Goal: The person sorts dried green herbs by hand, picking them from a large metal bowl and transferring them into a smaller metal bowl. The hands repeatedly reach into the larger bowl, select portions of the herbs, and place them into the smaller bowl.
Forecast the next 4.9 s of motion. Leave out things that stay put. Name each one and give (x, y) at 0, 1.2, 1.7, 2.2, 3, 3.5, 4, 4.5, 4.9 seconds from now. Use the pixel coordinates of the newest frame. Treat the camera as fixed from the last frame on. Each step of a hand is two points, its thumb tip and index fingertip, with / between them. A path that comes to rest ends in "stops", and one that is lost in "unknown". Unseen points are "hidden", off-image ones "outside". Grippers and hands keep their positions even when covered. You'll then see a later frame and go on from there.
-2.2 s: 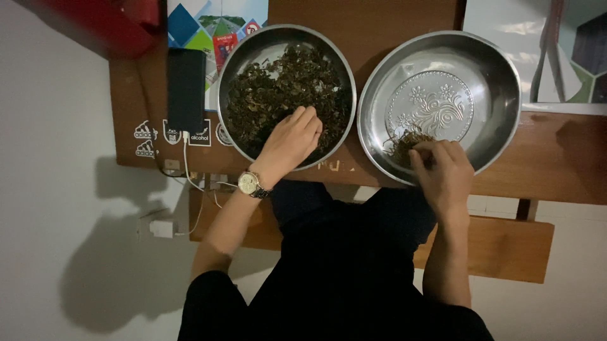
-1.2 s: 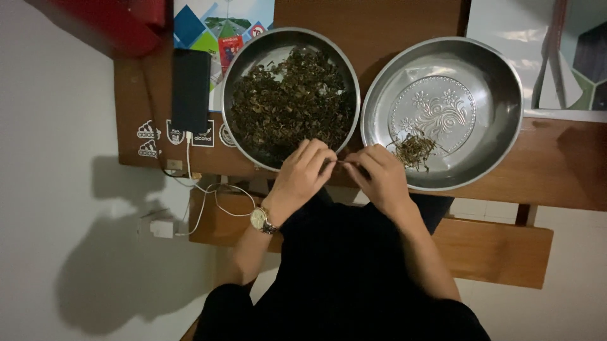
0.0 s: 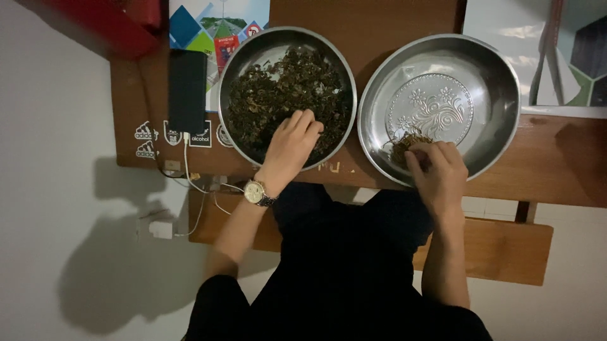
left hand: (317, 133)/(317, 132) (298, 137)/(315, 127) (305, 138)/(301, 147) (322, 162)/(317, 164) (330, 140)/(327, 138) (327, 138)/(328, 136) (317, 139)/(317, 143) (323, 146)/(321, 146) (324, 145)/(321, 148)
right hand: (408, 151)/(413, 150) (405, 153)/(410, 150) (360, 159)/(365, 155) (341, 166)/(342, 167) (419, 149)/(422, 146) (414, 150)/(418, 148) (404, 149)/(410, 147) stops

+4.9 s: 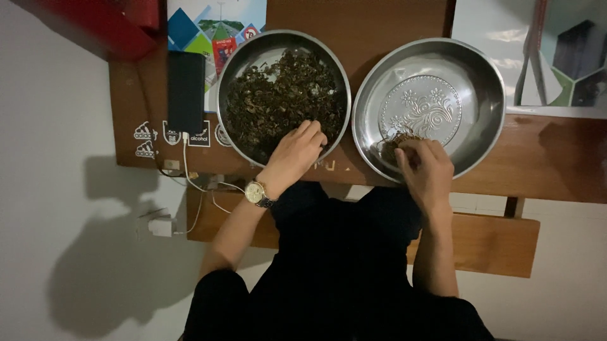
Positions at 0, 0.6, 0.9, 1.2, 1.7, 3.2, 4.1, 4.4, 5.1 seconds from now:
left hand: (320, 143)/(317, 146) (321, 155)/(318, 150) (320, 158)/(317, 149) (329, 160)/(325, 146) (330, 154)/(324, 151) (326, 141)/(325, 138) (327, 134)/(326, 127) (330, 136)/(320, 151) (327, 129)/(319, 130)
right hand: (398, 149)/(403, 146) (389, 152)/(394, 148) (362, 156)/(364, 153) (360, 157)/(364, 154) (353, 160)/(356, 154) (400, 144)/(402, 140) (394, 149)/(395, 144) (392, 148)/(393, 143) (389, 154)/(392, 150)

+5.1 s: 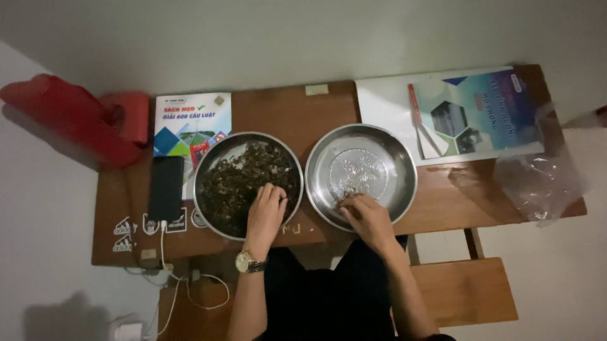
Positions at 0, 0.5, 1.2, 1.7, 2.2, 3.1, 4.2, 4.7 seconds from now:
small dried herb sprig: hidden (273, 195) (264, 200) (265, 197) (303, 185) hidden hidden hidden
small dried herb sprig: hidden hidden hidden hidden hidden (290, 196) (323, 203) hidden
left hand: (288, 199)/(282, 202) (276, 196)/(273, 198) (256, 198)/(258, 201) (259, 199)/(263, 200) (265, 184)/(266, 187) (283, 193)/(285, 193) (270, 199)/(270, 201) (243, 187)/(244, 188)
right hand: (341, 210)/(342, 206) (331, 211)/(332, 206) (265, 205)/(268, 201) (264, 198)/(264, 196) (303, 187)/(305, 185) (291, 199)/(292, 194) (319, 205)/(323, 201) (350, 199)/(354, 196)

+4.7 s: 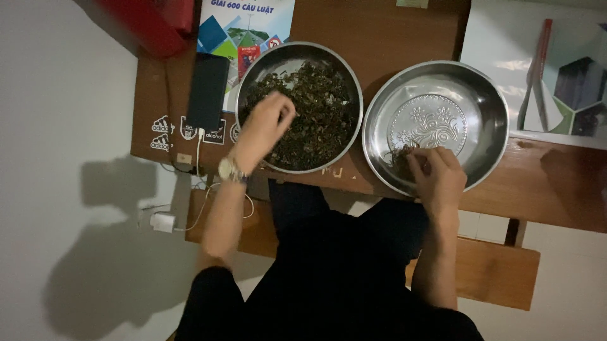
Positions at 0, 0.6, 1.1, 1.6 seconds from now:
left hand: (291, 114)/(291, 116) (293, 75)/(289, 84) (289, 77)/(293, 83) (288, 79)/(292, 82)

